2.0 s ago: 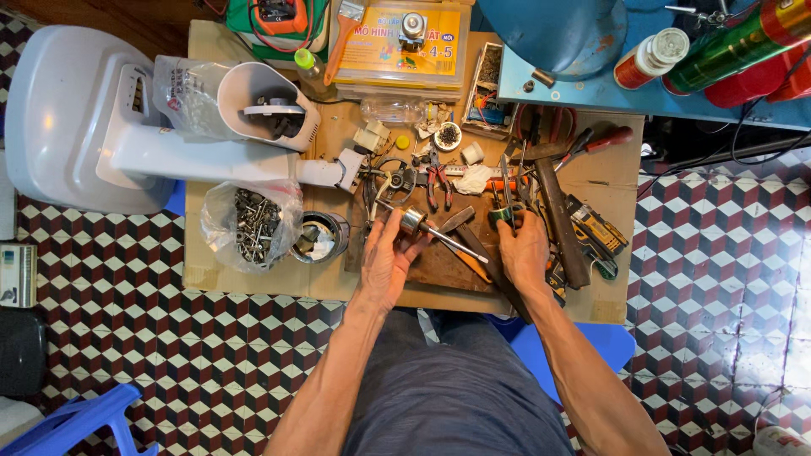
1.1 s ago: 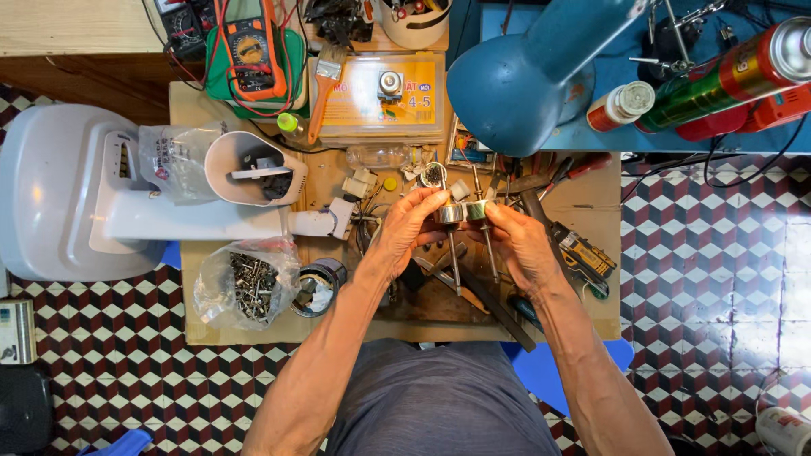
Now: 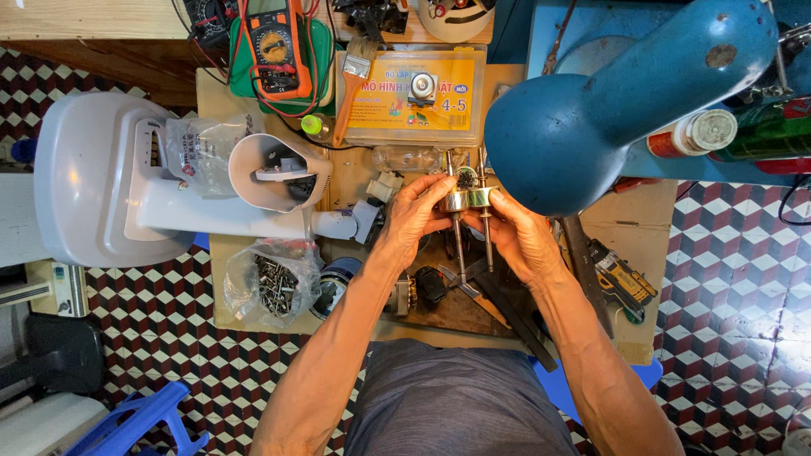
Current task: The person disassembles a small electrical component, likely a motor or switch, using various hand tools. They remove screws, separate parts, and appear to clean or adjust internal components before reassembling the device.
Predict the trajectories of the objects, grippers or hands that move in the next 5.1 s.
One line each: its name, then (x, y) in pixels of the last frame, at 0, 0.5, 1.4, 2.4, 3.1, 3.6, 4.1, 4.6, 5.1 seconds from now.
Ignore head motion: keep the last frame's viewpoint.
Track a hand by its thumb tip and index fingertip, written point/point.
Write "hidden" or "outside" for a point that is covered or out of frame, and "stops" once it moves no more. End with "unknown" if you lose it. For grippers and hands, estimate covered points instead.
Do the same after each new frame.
green motor rotor with shaft: (480, 198) (476, 197) (474, 200) (475, 204) (475, 205) (475, 205) (473, 206) stops
left hand: (449, 181)/(452, 181) (446, 181)/(448, 181) (444, 186)/(445, 185) (444, 186)/(447, 186) (445, 188)/(448, 187) (445, 188)/(447, 188) (443, 190)/(446, 190) (438, 194)/(440, 194) (439, 196)/(440, 196)
right hand: (497, 193)/(479, 183) (494, 192)/(475, 187) (491, 197)/(474, 195) (491, 199)/(473, 195) (492, 203)/(474, 197) (492, 202)/(474, 198) (491, 203)/(473, 200) (484, 200)/(465, 200) (484, 203)/(466, 201)

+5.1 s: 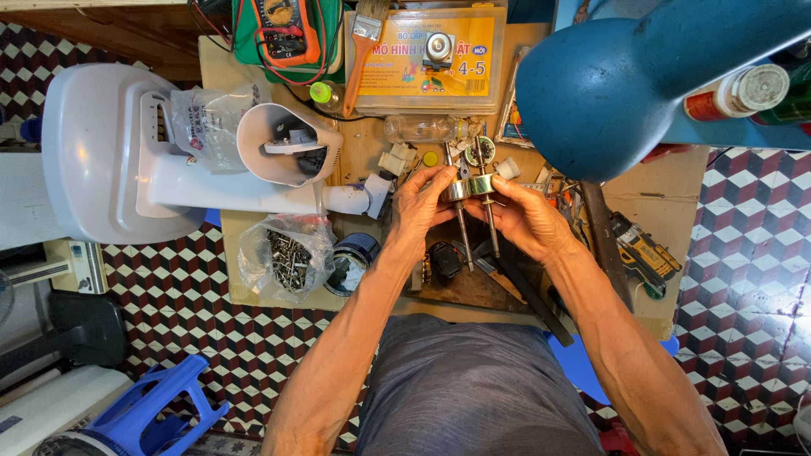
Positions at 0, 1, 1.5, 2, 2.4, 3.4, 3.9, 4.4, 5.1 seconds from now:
silver motor rotor with shaft: (459, 190) (427, 242) (496, 268) (500, 273) (500, 273) (419, 285) (407, 279) (392, 282) (385, 282)
green motor rotor with shaft: (482, 185) (529, 250) (524, 259) stops
motor stator with copper windings: (416, 275) (416, 275) (416, 275) (410, 278) (410, 269) (405, 258) (402, 254) (400, 253) (395, 252)
left hand: (450, 172)/(451, 173) (413, 231)/(420, 227) (478, 259)/(488, 253) (424, 306)/(378, 275) (425, 288)/(383, 259) (388, 282)/(390, 244) (391, 283)/(387, 247) (390, 282)/(397, 253) (385, 283)/(392, 251)
right hand: (498, 179)/(478, 178) (517, 249)/(544, 236) (562, 308)/(553, 295) (567, 285)/(554, 286) (566, 286)/(553, 286) (496, 280)/(483, 277) (446, 274)/(443, 269) (419, 282)/(421, 273) (407, 292)/(410, 280)

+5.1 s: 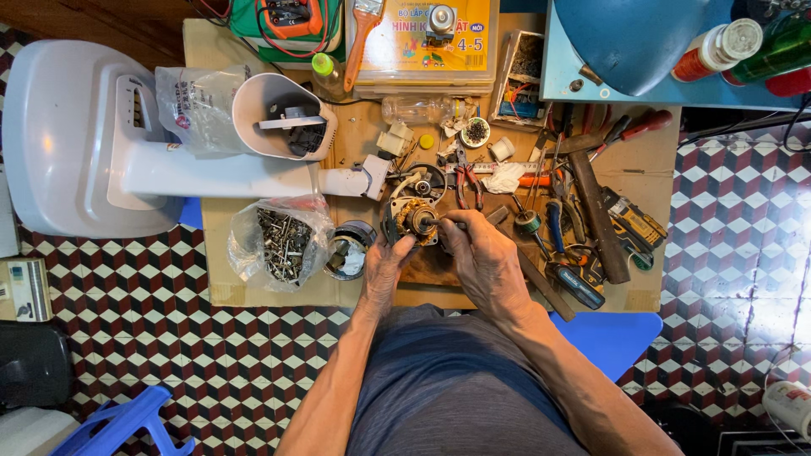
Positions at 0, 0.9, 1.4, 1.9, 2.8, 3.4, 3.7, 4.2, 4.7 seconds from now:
silver motor rotor with shaft: (422, 222) (425, 220) (429, 215) (440, 211) (428, 218) (432, 224) (431, 218) (427, 215) (424, 214)
motor stator with copper windings: (409, 220) (407, 215) (401, 211) (415, 202) (407, 208) (405, 204) stops
left hand: (408, 241)/(406, 220) (407, 239)/(401, 213) (413, 233)/(395, 216) (426, 223)/(408, 212) (415, 229)/(392, 209) (417, 234)/(381, 193) (420, 230)/(381, 191) (420, 227)/(380, 189) (416, 222)/(380, 189)
right hand: (445, 229)/(447, 218) (453, 230)/(453, 219) (489, 215)/(473, 215) (497, 221)/(484, 214) (485, 222)/(472, 218) (445, 242)/(449, 237) (451, 233)/(444, 242) (448, 231)/(447, 235) (443, 231)/(448, 228)

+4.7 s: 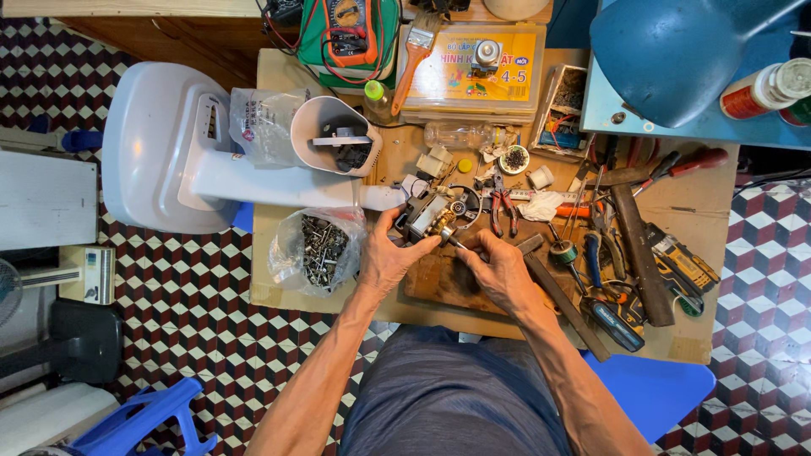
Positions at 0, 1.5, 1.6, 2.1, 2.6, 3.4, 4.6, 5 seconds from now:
silver motor rotor with shaft: (446, 234) (416, 212) (415, 212) (414, 213) (418, 215) (405, 216) (430, 206) (439, 210)
motor stator with copper windings: (426, 217) (416, 212) (416, 213) (412, 216) (414, 217) (406, 217) (430, 207) (439, 210)
thin flat metal file: hidden hidden hidden hidden hidden hidden (595, 210) (568, 221)
left hand: (437, 241)/(407, 206) (400, 220)/(407, 210) (399, 220)/(408, 212) (398, 225)/(408, 216) (402, 228)/(409, 219) (387, 224)/(401, 220) (408, 214)/(424, 213) (419, 216)/(425, 215)
right hand: (462, 252)/(468, 250) (431, 218)/(457, 221) (426, 214)/(447, 218) (420, 200)/(441, 211) (426, 210)/(443, 215) (585, 235)/(574, 250) (581, 214)/(592, 213) (547, 220)/(553, 214)

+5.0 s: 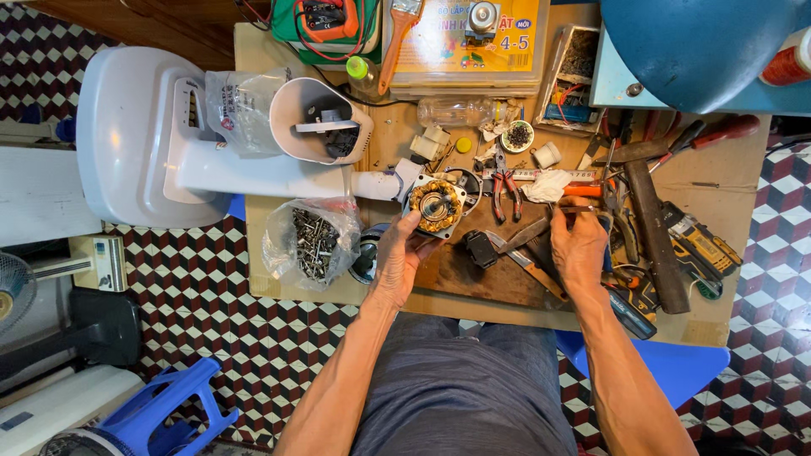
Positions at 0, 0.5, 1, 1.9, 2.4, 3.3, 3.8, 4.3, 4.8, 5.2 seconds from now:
silver motor rotor with shaft: (435, 206) (433, 209) (430, 220) stops
motor stator with copper windings: (435, 206) (432, 210) (428, 220) stops
thin flat metal file: (582, 209) (505, 221) (485, 200) (475, 187) (476, 191) (479, 187) (474, 190) (477, 193) stops
left hand: (412, 216)/(421, 211) (411, 218)/(422, 209) (405, 223)/(416, 214) (406, 223)/(411, 227) stops
right hand: (558, 208)/(564, 200) (474, 216)/(482, 206) (456, 209)/(460, 198) (446, 199)/(451, 194) (448, 199)/(453, 192) (450, 198)/(455, 192) (445, 200)/(452, 193) (452, 201)/(456, 194) stops

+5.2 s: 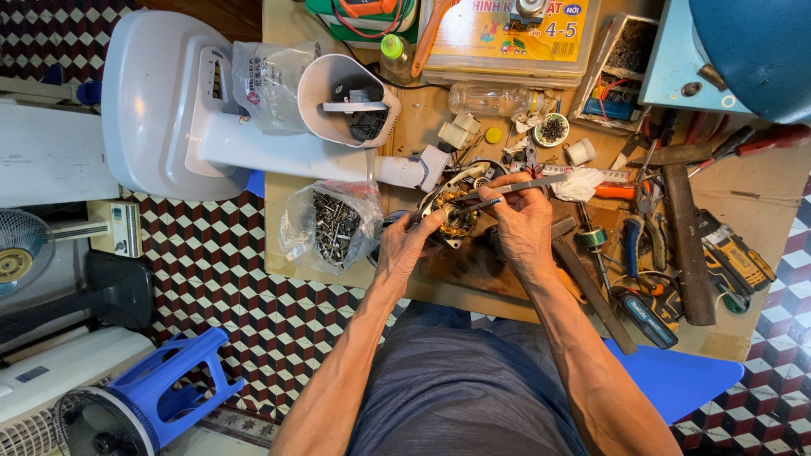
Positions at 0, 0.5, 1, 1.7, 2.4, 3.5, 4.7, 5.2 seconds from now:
silver motor rotor with shaft: (457, 214) (458, 213) (459, 214) (459, 216) (443, 235) hidden (477, 239) (520, 240)
motor stator with copper windings: (452, 214) (452, 213) (452, 214) (454, 216) (435, 234) (414, 248) (410, 203) (437, 240)
thin flat metal file: (514, 187) (512, 187) (514, 189) (516, 187) (617, 231) (602, 235) stops
left hand: (436, 218)/(435, 220) (435, 216)/(438, 219) (435, 217)/(438, 222) (437, 218)/(437, 221) (425, 240)/(423, 235) (431, 261)/(396, 219) (428, 220)/(390, 187) (455, 258)/(420, 234)
right hand: (484, 191)/(489, 188) (480, 192)/(486, 188) (485, 194)/(487, 189) (485, 191)/(490, 188) (604, 242)/(622, 238) (451, 264)/(460, 257) (493, 270)/(503, 259) (522, 275)/(532, 277)

